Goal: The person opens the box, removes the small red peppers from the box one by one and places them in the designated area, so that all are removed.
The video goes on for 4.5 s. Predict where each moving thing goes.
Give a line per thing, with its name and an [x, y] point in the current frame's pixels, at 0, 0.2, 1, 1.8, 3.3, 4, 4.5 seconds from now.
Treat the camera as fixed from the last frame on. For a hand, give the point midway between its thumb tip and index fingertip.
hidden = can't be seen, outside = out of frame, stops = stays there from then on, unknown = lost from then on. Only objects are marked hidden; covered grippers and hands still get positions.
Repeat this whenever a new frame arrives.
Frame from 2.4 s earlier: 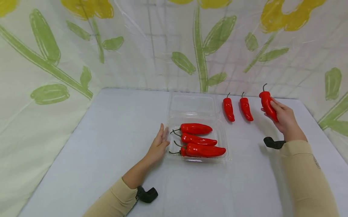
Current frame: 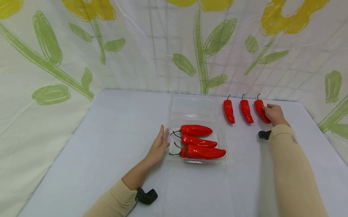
red chili pepper: [205, 153] [205, 153] [205, 153] [205, 153] [200, 152] [201, 152] [200, 147]

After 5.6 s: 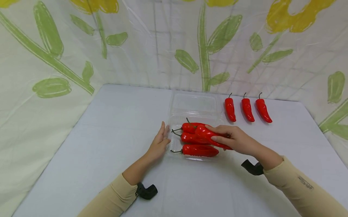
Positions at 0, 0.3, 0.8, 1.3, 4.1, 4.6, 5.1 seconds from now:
red chili pepper: [212, 137] [219, 134] [229, 133] [245, 129] hidden hidden [277, 111]
right hand: [207, 135] [215, 130] [227, 128] [244, 123] unknown

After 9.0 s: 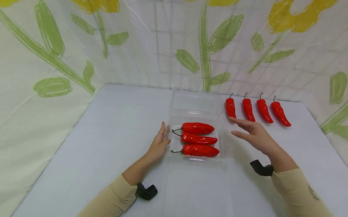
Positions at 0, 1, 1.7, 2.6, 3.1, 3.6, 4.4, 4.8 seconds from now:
red chili pepper: [200, 151] [200, 151] [199, 151] [200, 152] [199, 150] [201, 149] [210, 141] [220, 137]
right hand: [229, 124] [200, 148] [194, 151] [194, 154] [191, 151] [195, 150] [208, 142] [219, 139]

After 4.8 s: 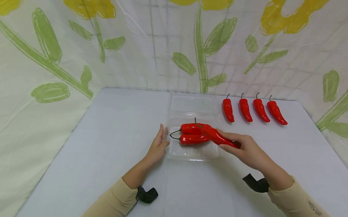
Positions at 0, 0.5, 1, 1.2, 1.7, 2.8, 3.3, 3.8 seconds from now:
red chili pepper: [217, 137] [231, 137] [242, 140] [242, 141] [242, 143] [234, 145] [236, 146] [241, 145]
right hand: [217, 139] [231, 138] [242, 139] [242, 140] [240, 143] [235, 145] stops

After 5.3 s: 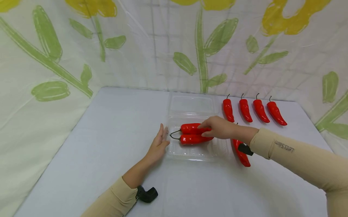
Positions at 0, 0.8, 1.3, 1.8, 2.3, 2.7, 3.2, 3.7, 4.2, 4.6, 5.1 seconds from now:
red chili pepper: [196, 139] [193, 140] [193, 142] [194, 145] [193, 142] [196, 142] [200, 137] [212, 139] [226, 138] [244, 135] [263, 139]
right hand: [198, 133] [189, 139] [186, 143] [183, 143] [183, 141] [189, 140] [197, 136] [210, 136] [225, 134] [245, 130] [262, 132]

